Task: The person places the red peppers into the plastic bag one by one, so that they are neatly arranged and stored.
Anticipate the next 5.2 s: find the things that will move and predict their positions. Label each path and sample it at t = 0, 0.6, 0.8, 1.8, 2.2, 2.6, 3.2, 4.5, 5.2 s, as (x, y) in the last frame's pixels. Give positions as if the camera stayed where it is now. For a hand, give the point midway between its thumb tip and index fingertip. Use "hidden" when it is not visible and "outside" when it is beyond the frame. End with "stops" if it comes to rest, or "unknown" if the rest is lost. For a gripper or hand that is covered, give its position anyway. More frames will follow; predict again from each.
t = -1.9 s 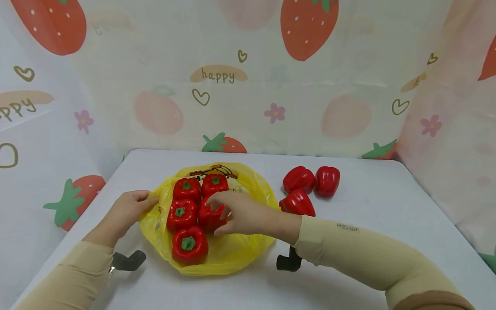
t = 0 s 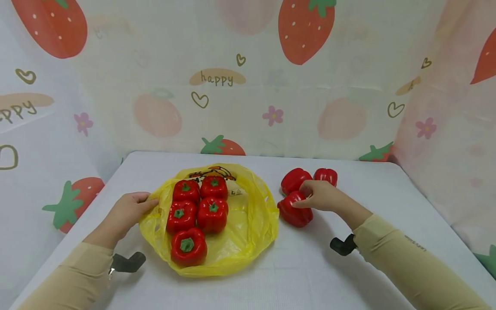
red bell pepper: (295, 210) (295, 210) (295, 209) (298, 208) (298, 202) (297, 195) (284, 182) (238, 196) (236, 199)
right hand: (290, 197) (284, 200) (285, 201) (284, 200) (289, 195) (291, 191) (281, 180) (238, 192) (237, 196)

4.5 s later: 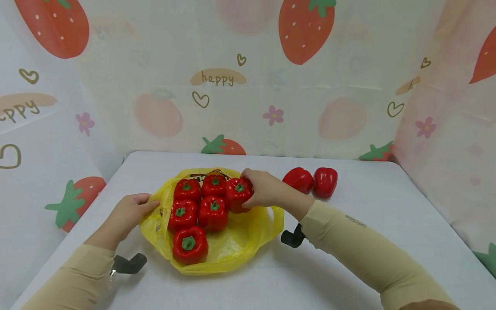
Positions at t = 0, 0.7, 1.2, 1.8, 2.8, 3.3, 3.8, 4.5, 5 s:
right hand: (239, 191) (238, 195) (242, 197) (239, 195) (241, 192) (239, 191) (242, 186) (250, 177) (268, 170)

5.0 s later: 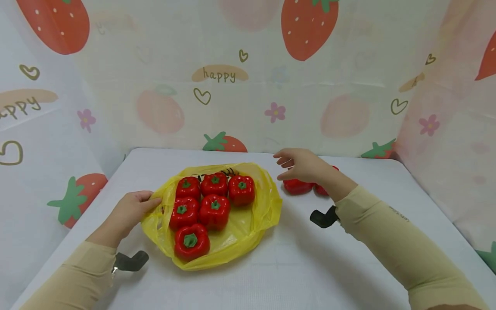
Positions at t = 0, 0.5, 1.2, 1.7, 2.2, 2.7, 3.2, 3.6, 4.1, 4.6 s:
red bell pepper: (325, 183) (325, 183) (326, 181) (327, 181) (330, 185) (333, 191) (332, 191) (331, 191) (328, 185) (314, 175)
right hand: (270, 168) (303, 161) (318, 164) (318, 171) (319, 175) (318, 183) (318, 184) (318, 184) (320, 180) (310, 172)

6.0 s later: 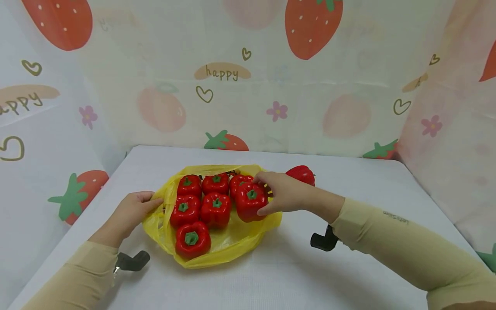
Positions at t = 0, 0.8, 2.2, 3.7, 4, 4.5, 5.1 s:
red bell pepper: (251, 201) (247, 211) stops
right hand: (252, 198) (247, 208) (247, 206) (291, 165) (300, 163) (301, 169) (300, 172)

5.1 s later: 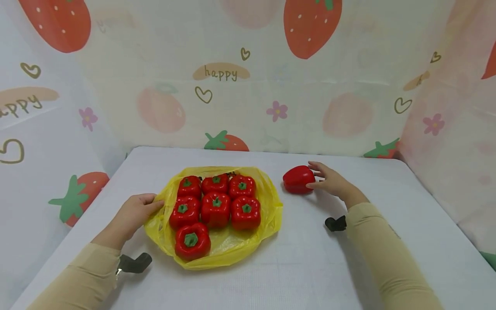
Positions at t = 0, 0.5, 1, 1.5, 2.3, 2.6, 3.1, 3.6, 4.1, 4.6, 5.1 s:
red bell pepper: (298, 180) (299, 181) (298, 183) (301, 180) (301, 172) (297, 169) (281, 170) (260, 185) (245, 199) (240, 214) (247, 214)
right hand: (300, 172) (298, 175) (296, 180) (299, 175) (299, 169) (294, 166) (278, 167) (258, 181) (244, 195) (240, 205) (246, 204)

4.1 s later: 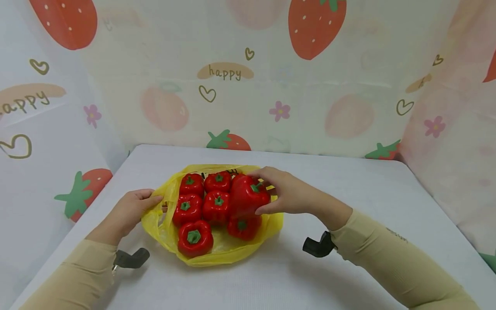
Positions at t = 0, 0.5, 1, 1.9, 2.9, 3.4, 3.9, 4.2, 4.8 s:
red bell pepper: (248, 197) (243, 211) (250, 212) (260, 186) (262, 181) (260, 181) (245, 199) (237, 213) (231, 230)
right hand: (247, 193) (243, 203) (249, 202) (257, 182) (257, 180) (257, 178) (243, 194) (235, 205) (228, 224)

